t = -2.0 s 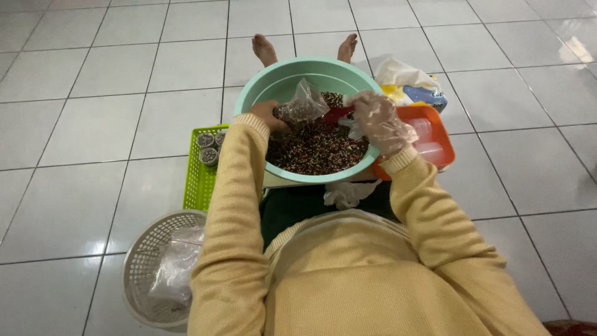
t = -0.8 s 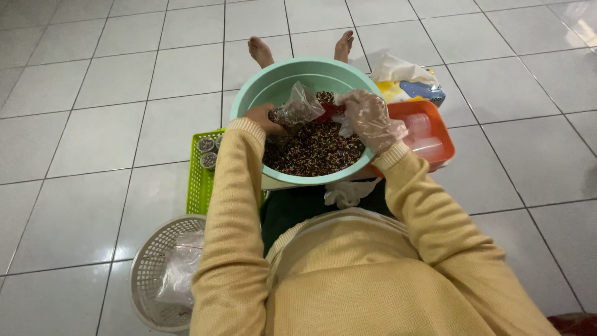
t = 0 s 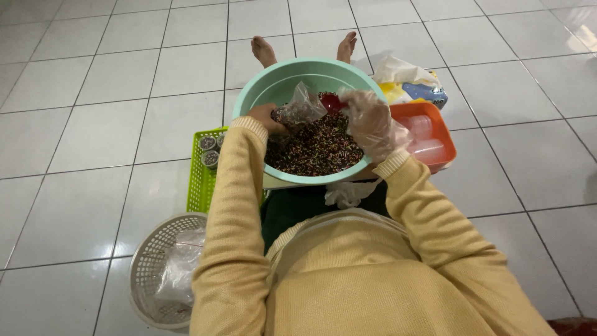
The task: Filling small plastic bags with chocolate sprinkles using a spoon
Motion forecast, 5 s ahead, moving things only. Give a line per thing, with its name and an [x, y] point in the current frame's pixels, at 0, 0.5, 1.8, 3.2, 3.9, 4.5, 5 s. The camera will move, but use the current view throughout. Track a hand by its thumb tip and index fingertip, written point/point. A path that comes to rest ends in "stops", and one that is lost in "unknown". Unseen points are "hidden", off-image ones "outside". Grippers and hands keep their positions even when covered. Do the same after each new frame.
red plastic spoon: [334, 104] [331, 117] [327, 123] [335, 110] [335, 108] [335, 101] [331, 92]
right hand: [352, 98]/[345, 98] [344, 105]/[339, 96] [342, 102]/[332, 104] [348, 99]/[339, 101] [354, 99]/[342, 97] [352, 98]/[339, 94] [355, 91]/[345, 90]

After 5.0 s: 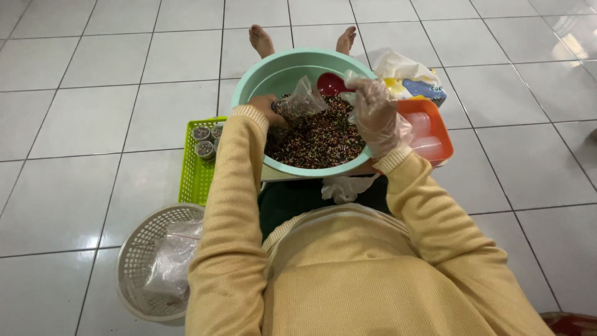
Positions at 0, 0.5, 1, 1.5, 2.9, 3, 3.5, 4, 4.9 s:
red plastic spoon: [335, 85] [327, 115] [338, 76] [343, 91] [329, 69] [340, 68] [338, 103] [337, 79] [342, 80]
clear zip bag of sprinkles: [298, 103] [299, 103] [298, 101] [284, 80] [296, 94] [296, 93] [299, 97] [301, 101] [297, 104]
left hand: [284, 123]/[274, 108] [284, 123]/[275, 108] [284, 122]/[275, 107] [285, 102]/[284, 84] [289, 112]/[284, 99] [289, 112]/[276, 89] [286, 114]/[279, 101] [288, 117]/[281, 105] [284, 121]/[277, 109]
right hand: [359, 85]/[349, 84] [344, 96]/[333, 98] [368, 81]/[357, 75] [364, 79]/[354, 82] [364, 65]/[352, 62] [370, 64]/[359, 66] [352, 90]/[346, 90] [364, 79]/[351, 77] [370, 80]/[357, 77]

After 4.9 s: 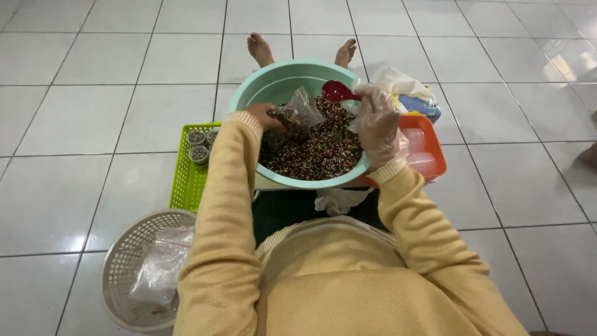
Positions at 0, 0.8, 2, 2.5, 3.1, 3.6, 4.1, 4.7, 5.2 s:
red plastic spoon: [340, 92] [332, 115] [343, 101] [332, 121] [344, 98] [328, 110] [338, 100] [330, 119] [337, 100]
right hand: [368, 94]/[355, 90] [352, 103]/[344, 103] [364, 95]/[355, 91] [339, 112]/[335, 111] [369, 90]/[355, 94] [339, 103]/[331, 107] [361, 95]/[346, 91] [339, 119]/[332, 115] [360, 98]/[346, 95]

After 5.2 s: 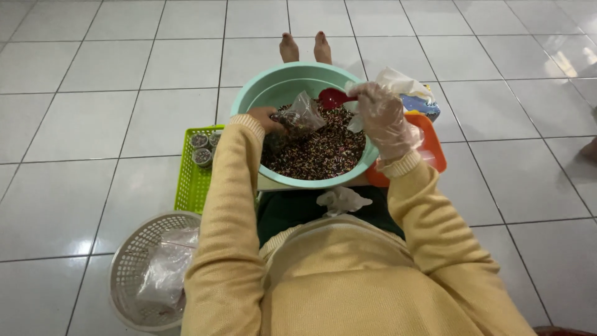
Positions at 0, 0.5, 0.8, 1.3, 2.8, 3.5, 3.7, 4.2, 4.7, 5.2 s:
red plastic spoon: [337, 98] [331, 114] [327, 107] [323, 78] [331, 92] [338, 87] [324, 82] [316, 124] [323, 75] [320, 124]
right hand: [360, 95]/[346, 93] [347, 105]/[337, 105] [342, 103]/[331, 99] [350, 73]/[335, 73] [356, 92]/[347, 90] [375, 87]/[363, 86] [353, 86]/[349, 86] [336, 128]/[328, 116] [357, 84]/[345, 71] [336, 121]/[326, 122]

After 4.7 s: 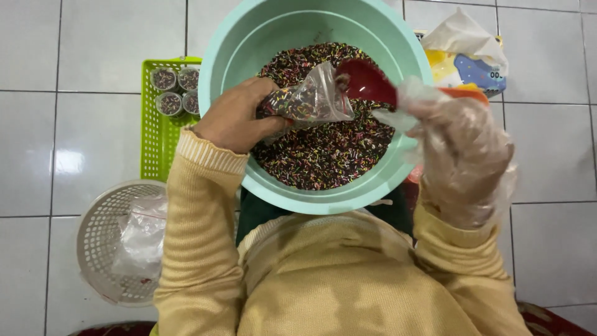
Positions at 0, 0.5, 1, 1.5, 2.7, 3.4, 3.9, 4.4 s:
red plastic spoon: [371, 84] [343, 127] [383, 85] [346, 124] [355, 118] [381, 72] [354, 110] [361, 83]
right hand: [429, 111]/[419, 96] [368, 127]/[353, 126] [443, 107]/[424, 106] [373, 126]/[357, 125] [425, 119]/[370, 113] [436, 94]/[419, 94] [399, 136]/[388, 103] [418, 107]/[408, 107]

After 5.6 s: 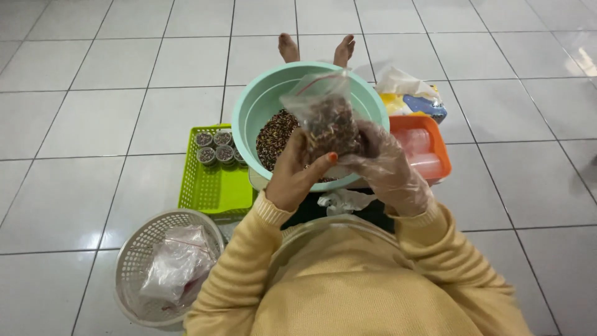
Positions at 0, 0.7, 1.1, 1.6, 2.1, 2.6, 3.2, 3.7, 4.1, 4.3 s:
clear zip bag of sprinkles: [325, 119] [338, 170] [364, 196] [371, 212] [367, 221] stops
left hand: [338, 154]/[326, 130] [341, 190]/[338, 171] [362, 217]/[355, 197] [376, 238]/[370, 212] [357, 208]/[361, 209] [355, 206]/[358, 201] stops
right hand: [331, 158]/[340, 122] [354, 215]/[355, 180] [370, 230]/[376, 195] [389, 200]/[403, 194] [383, 200]/[394, 196] [389, 198]/[393, 195] [395, 198]/[399, 192] stops

